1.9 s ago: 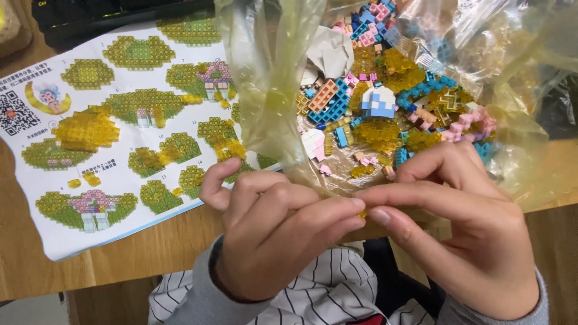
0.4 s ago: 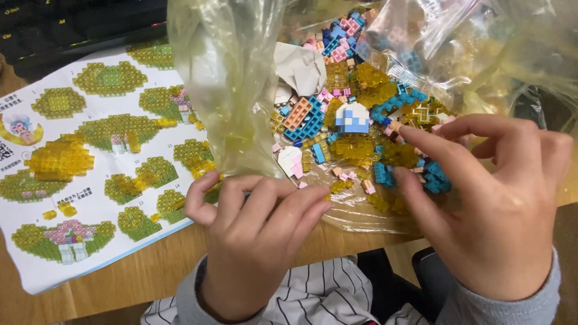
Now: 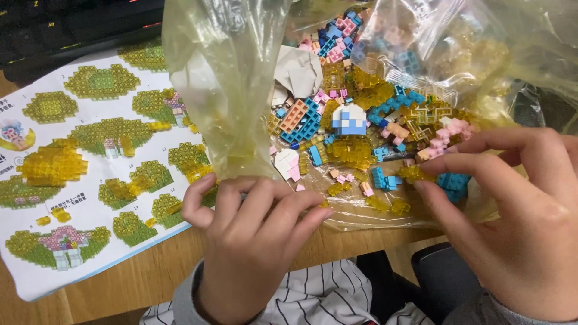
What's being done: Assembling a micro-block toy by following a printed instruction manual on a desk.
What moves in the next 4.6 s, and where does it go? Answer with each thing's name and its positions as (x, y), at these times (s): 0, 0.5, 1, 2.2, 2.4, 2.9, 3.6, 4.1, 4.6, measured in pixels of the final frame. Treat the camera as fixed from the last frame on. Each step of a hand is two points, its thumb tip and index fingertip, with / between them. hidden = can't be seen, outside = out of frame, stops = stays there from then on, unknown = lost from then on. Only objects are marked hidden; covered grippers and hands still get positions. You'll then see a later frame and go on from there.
tiny translucent yellow brick: (325, 203) (329, 211) (330, 206) hidden hidden hidden hidden (439, 157) (446, 158)
left hand: (329, 201)/(309, 206) (343, 216)/(312, 216) (337, 204)/(312, 213) (394, 160)/(404, 146) (388, 166)/(400, 143) (383, 164)/(395, 145) (390, 156)/(395, 152) (432, 158)/(433, 147) (442, 161)/(435, 150)
right hand: (429, 175)/(436, 163) (420, 181)/(437, 173) (441, 196)/(447, 175) (469, 152)/(455, 129) (464, 145)/(438, 124) (434, 158)/(441, 137) (426, 153)/(423, 128) (426, 151)/(431, 137) (466, 143)/(464, 132)

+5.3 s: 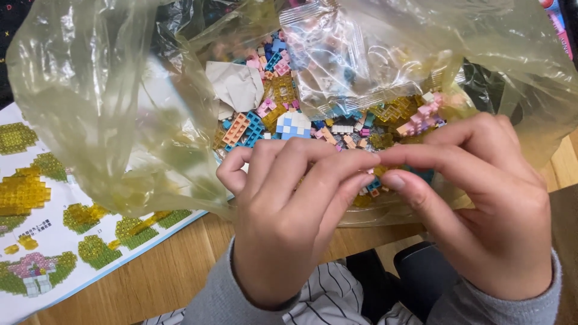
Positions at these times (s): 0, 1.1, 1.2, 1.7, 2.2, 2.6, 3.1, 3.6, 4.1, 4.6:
yellowish plastic bag of micro-blocks: (298, 104) (298, 104) (298, 104) (298, 104) (298, 104) (298, 104) (311, 53) (319, 35) (331, 42) (298, 61)
left hand: (369, 160)/(371, 157) (322, 178)/(336, 177) (319, 178)/(335, 176) (349, 190)/(365, 178) (347, 192)/(361, 185) (332, 166)/(320, 138) (170, 101)/outside (237, 94)/(274, 70) (193, 126)/(228, 102) (237, 106)/(205, 131)
right hand: (391, 172)/(388, 147) (370, 195)/(374, 184) (367, 194)/(375, 180) (362, 183)/(384, 166) (365, 199)/(389, 172) (354, 185)/(363, 170) (355, 80)/(293, 32) outside outside (300, 84)/(291, 61)

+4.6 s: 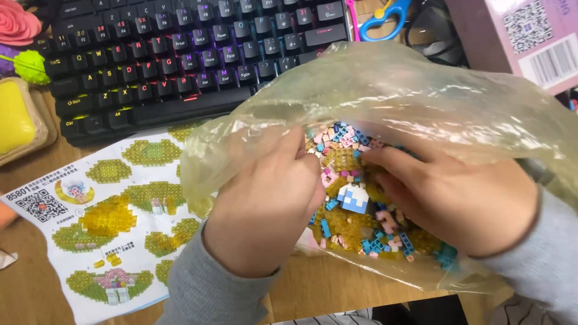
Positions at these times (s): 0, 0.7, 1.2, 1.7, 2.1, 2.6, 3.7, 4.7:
yellowish plastic bag of micro-blocks: (379, 162) (377, 161) (386, 159) (386, 158) (385, 154) (384, 151) (397, 163) (397, 163)
tiny translucent yellow brick: hidden hidden hidden hidden hidden hidden (406, 189) (392, 186)
left hand: (312, 177)/(287, 200) (315, 164)/(300, 184) (321, 158)/(316, 167) (313, 142)/(322, 67) (324, 162)/(319, 55) (330, 161)/(320, 52) (393, 190)/(403, 169) (391, 191)/(382, 180)
right hand: (373, 174)/(369, 154) (404, 159)/(389, 111) (386, 134)/(390, 79) (415, 127)/(438, 148) (396, 111)/(396, 80) (378, 104)/(385, 64) (423, 179)/(396, 171) (428, 124)/(431, 134)

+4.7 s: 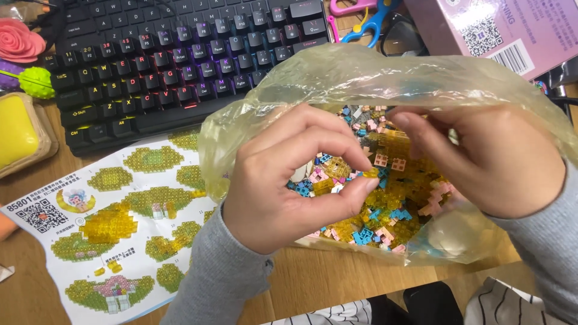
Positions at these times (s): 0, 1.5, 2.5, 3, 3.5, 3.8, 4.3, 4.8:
tiny translucent yellow brick: (371, 172) (337, 141) (345, 145) (346, 138) (345, 136) (362, 152) (381, 172) (384, 177)
tiny translucent yellow brick: hidden hidden hidden hidden hidden (393, 168) (400, 186) (386, 202)
left hand: (371, 177)/(363, 167) (328, 149)/(335, 139) (341, 147)/(342, 138) (340, 141)/(344, 130) (336, 141)/(343, 129) (358, 164)/(359, 144) (380, 191)/(375, 162) (375, 191)/(378, 168)
right hand: (403, 123)/(406, 132) (379, 141)/(363, 144) (393, 179)/(366, 172) (390, 98)/(382, 80) (363, 113)/(376, 102) (389, 180)/(409, 152) (408, 190)/(410, 164) (392, 203)/(398, 184)

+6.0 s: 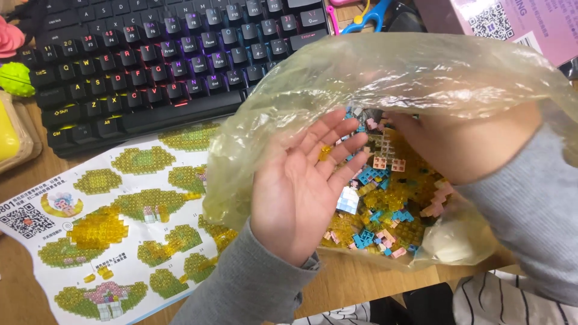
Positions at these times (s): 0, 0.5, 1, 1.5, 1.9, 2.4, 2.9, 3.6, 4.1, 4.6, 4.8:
yellowish plastic bag of micro-blocks: (384, 149) (387, 152) (385, 152) (385, 153) (387, 153) (387, 154) (233, 204) stops
tiny translucent yellow brick: (325, 152) (326, 153) (322, 153) (323, 155) (324, 155) (325, 155) (338, 159) (328, 153) hidden hidden hidden
left hand: (294, 129)/(339, 112) (300, 131)/(341, 111) (292, 135)/(332, 119) (289, 132)/(336, 114) (307, 136)/(340, 113) (308, 139)/(340, 113) (313, 139)/(356, 114) (315, 140)/(347, 111) (295, 210)/(307, 120) outside/(139, 319) outside
right hand: (385, 102)/(406, 78) (392, 101)/(407, 82) (407, 115)/(419, 63) (373, 105)/(387, 95) (368, 94)/(378, 92) (374, 101)/(385, 62) (365, 138)/(371, 130) (426, 146)/(414, 121) unknown

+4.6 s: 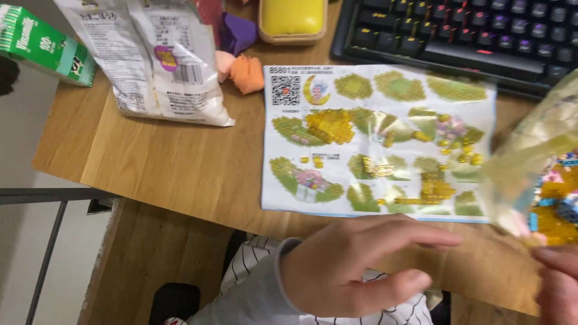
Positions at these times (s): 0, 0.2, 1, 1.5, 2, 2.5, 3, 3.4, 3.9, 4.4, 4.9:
printed instruction sheet: (377, 143) (377, 143) (397, 165) (401, 167) (403, 170) (410, 166) (412, 162) (413, 161) (408, 173) (394, 179) (394, 179)
oval yellow block assembly: (330, 125) (330, 125) (353, 135) (333, 145) (330, 151) (350, 134) (359, 129) (362, 129) (373, 141) (416, 190) (416, 190)
left hand: (422, 280)/(453, 241) (338, 259)/(368, 222) (278, 198)/(295, 165) (296, 208)/(328, 157) (272, 210)/(314, 169) (291, 194)/(314, 166) (302, 169)/(317, 165) (307, 170)/(315, 165) (261, 198)/(295, 168) (255, 205)/(260, 168) outside
right hand: (550, 271)/(533, 252) (444, 230)/(436, 215) (356, 210)/(355, 160) (363, 219)/(375, 158) (378, 210)/(398, 151) (372, 190)/(404, 133) (371, 188)/(406, 130) (372, 186)/(407, 133) (403, 207)/(377, 194) outside outside

